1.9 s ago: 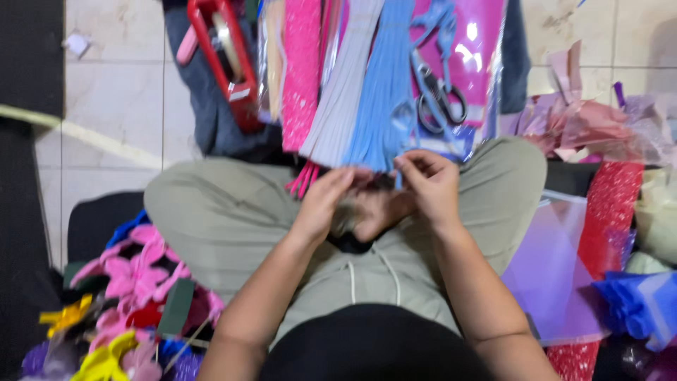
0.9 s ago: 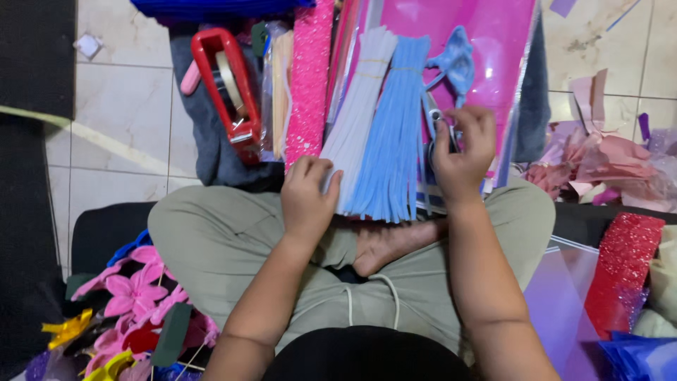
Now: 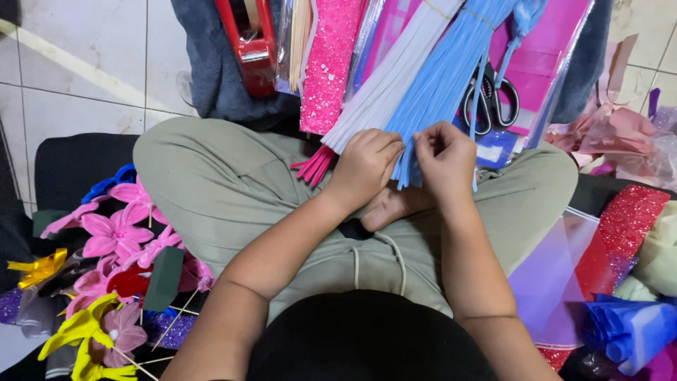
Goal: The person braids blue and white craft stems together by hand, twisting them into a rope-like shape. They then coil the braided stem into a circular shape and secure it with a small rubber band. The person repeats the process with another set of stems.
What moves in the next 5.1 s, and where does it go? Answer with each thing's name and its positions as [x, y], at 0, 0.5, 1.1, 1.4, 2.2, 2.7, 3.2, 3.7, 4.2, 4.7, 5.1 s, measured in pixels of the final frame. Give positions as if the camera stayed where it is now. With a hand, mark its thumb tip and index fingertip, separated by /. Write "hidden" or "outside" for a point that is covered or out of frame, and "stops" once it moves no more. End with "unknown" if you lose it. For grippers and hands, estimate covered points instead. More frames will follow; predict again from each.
light blue pipe cleaner: [434, 101] [399, 181] [391, 80] [396, 87] [369, 128] [358, 147] [429, 195] [431, 203] [405, 208] [368, 211] [328, 185]
white pipe cleaner: hidden hidden [378, 69] [384, 88] [352, 163] [351, 153] [420, 190] [429, 201] [405, 204] [363, 210] [322, 186]
left hand: [400, 150]/[404, 146] [352, 122]/[347, 116] [348, 122]/[341, 128] [357, 152]/[353, 159] [355, 124]/[385, 130] [348, 117]/[388, 113] [415, 202]/[408, 227] [430, 214]/[411, 239] [439, 217]/[446, 210] [443, 228]/[437, 235] [437, 221]/[436, 226]
right hand: [418, 136]/[421, 141] [390, 222]/[390, 220] [377, 117]/[380, 119] [388, 105]/[390, 109] [352, 185]/[358, 185] [359, 214]/[366, 221] [459, 188]/[476, 182] [451, 192]/[466, 178] [459, 209]/[458, 204] [459, 224]/[460, 227] [463, 225]/[452, 216]

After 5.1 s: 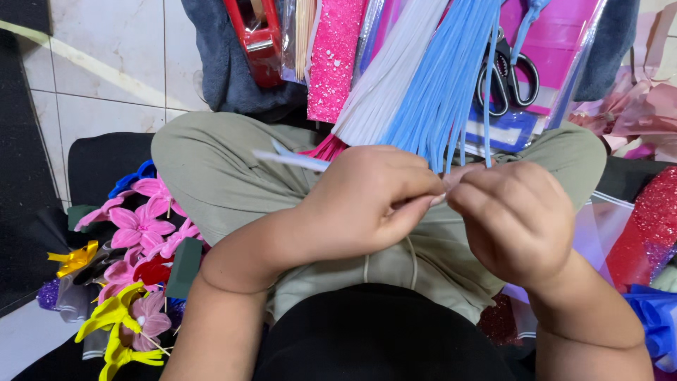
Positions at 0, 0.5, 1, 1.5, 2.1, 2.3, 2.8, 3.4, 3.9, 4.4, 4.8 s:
light blue pipe cleaner: [326, 166] [336, 156] [328, 144] [329, 163] [337, 163] [321, 154] [396, 202] [436, 203] [403, 144] [417, 190] [480, 109]
white pipe cleaner: [320, 167] [325, 156] [317, 144] [324, 166] [332, 163] [316, 156] [390, 201] [423, 156] [407, 168] [407, 145] [415, 156]
left hand: [436, 198]/[437, 204] [431, 212]/[424, 207] [446, 202]/[434, 207] [433, 202]/[429, 206] [450, 197]/[441, 204] [436, 192]/[456, 176] [413, 211]/[426, 196] [408, 151]/[416, 142] [408, 142]/[416, 136] [386, 116]/[391, 105] [404, 142]/[415, 127]
right hand: [465, 203]/[455, 194] [455, 192]/[441, 197] [453, 199]/[452, 211] [455, 206]/[461, 199] [460, 188]/[460, 202] [478, 192]/[472, 185] [413, 218]/[428, 208] [418, 191]/[426, 168] [423, 147]/[422, 180] [396, 177]/[425, 150] [433, 127]/[415, 142]

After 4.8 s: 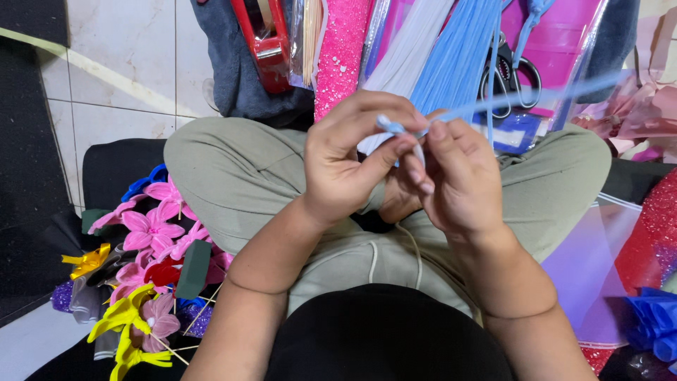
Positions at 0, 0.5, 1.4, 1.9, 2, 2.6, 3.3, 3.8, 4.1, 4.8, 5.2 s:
light blue pipe cleaner: [481, 107] [395, 148] [388, 144] [440, 172] [460, 139] [392, 139] [451, 123] [406, 131] [395, 141] [414, 123] [400, 128]
white pipe cleaner: [419, 153] [419, 136] [411, 151] [424, 133] [405, 118] [417, 158] [415, 146] [405, 163] [414, 140] [403, 130] [404, 145]
left hand: [408, 138]/[418, 125] [383, 116]/[391, 109] [396, 122]/[407, 121] [384, 108]/[391, 102] [384, 110]/[389, 103] [386, 124]/[393, 117] [374, 120]/[371, 120] [389, 131]/[391, 127] [383, 122]/[387, 121] [387, 120]/[389, 118] [402, 133]/[405, 128]
right hand: [436, 125]/[419, 141] [403, 149]/[429, 130] [420, 133]/[398, 154] [420, 146]/[420, 125] [432, 137]/[420, 121] [420, 131]/[394, 158] [435, 127]/[403, 135] [411, 150]/[392, 173] [401, 144]/[408, 144] [440, 115]/[424, 119] [411, 146]/[394, 167]

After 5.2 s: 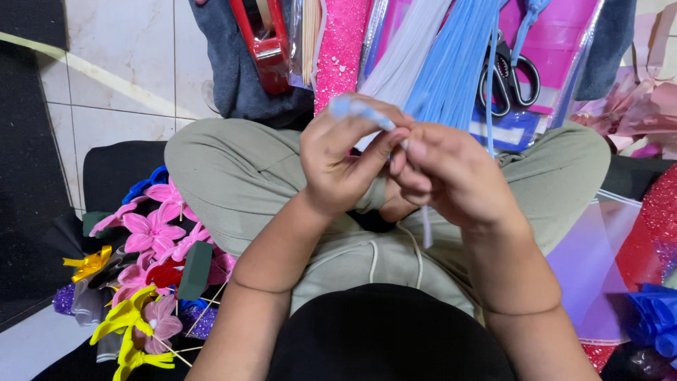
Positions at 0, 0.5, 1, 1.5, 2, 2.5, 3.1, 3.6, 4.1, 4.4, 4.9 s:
light blue pipe cleaner: [400, 127] [424, 141] [391, 132] [375, 117] [380, 123] [370, 116] [355, 114] [358, 137] [348, 129] stops
white pipe cleaner: [404, 144] [408, 130] [391, 135] [380, 120] [386, 128] [363, 113] [350, 109] [350, 135] [341, 128] stops
left hand: [402, 132]/[405, 128] [400, 126]/[402, 124] [410, 136]/[405, 131] [392, 125]/[383, 125] [414, 138]/[409, 133] [396, 124]/[393, 125] [392, 140]/[387, 138] [398, 147]/[389, 138] [400, 139]/[393, 141] [400, 140]/[392, 142] [394, 139]/[385, 134]
right hand: [411, 145]/[394, 166] [425, 149]/[414, 135] [413, 141]/[401, 176] [393, 160]/[405, 128] [415, 133]/[397, 171] [403, 151]/[405, 124] [393, 163]/[388, 164] [434, 150]/[421, 144] [405, 146]/[394, 169] [410, 156]/[402, 179] [428, 149]/[414, 137]

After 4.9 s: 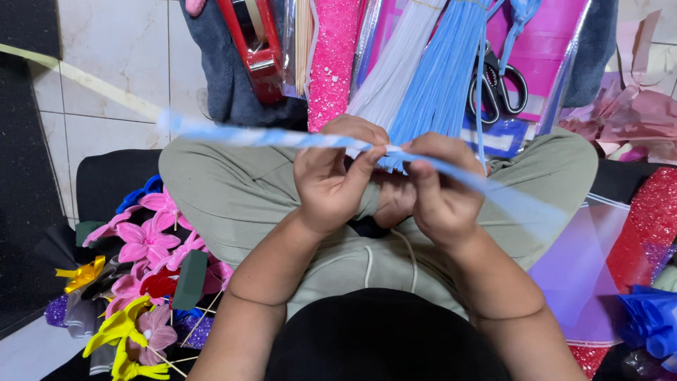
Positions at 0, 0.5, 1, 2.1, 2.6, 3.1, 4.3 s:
light blue pipe cleaner: [338, 142] [338, 105] [318, 116] [314, 108] [298, 116] [294, 110] [309, 73]
white pipe cleaner: [330, 141] [336, 102] [310, 112] [305, 105] [293, 114] [287, 108] [314, 79]
left hand: [386, 149]/[377, 144] [383, 148]/[376, 144] [386, 143]/[377, 139] [378, 138]/[379, 136] [388, 145]/[393, 141] [380, 125]/[389, 128] [383, 134]/[383, 134]
right hand: [419, 158]/[406, 146] [389, 156]/[377, 161] [416, 142]/[397, 148] [410, 152]/[402, 145] [400, 143]/[389, 159] [387, 157]/[397, 135] [381, 158]/[390, 140]

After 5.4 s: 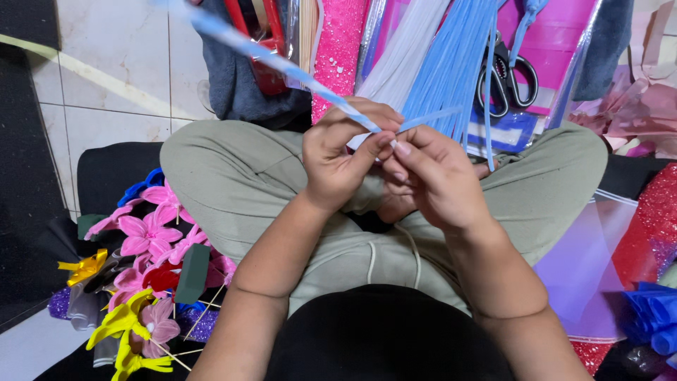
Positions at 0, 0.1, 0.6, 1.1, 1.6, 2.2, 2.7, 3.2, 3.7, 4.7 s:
light blue pipe cleaner: [307, 79] [304, 77] [292, 82] [301, 86] [251, 143] [240, 158] [353, 76] [271, 93] [314, 73] [304, 78]
white pipe cleaner: [299, 74] [297, 72] [292, 82] [296, 83] [256, 143] [232, 159] [353, 76] [263, 91] [314, 73] [296, 73]
left hand: [395, 133]/[397, 126] [392, 130]/[390, 125] [385, 121]/[385, 119] [390, 124]/[391, 124] [403, 149]/[408, 141] [393, 128]/[393, 123] [405, 138]/[402, 136] [397, 133]/[399, 126] [393, 143]/[398, 141] [399, 143]/[397, 137]
right hand: [399, 147]/[385, 152] [395, 148]/[375, 151] [411, 135]/[402, 134] [414, 135]/[401, 144] [413, 158]/[392, 152] [387, 149]/[397, 141] [413, 141]/[416, 143] [410, 151]/[410, 138] [416, 149]/[402, 161] [412, 150]/[415, 139]

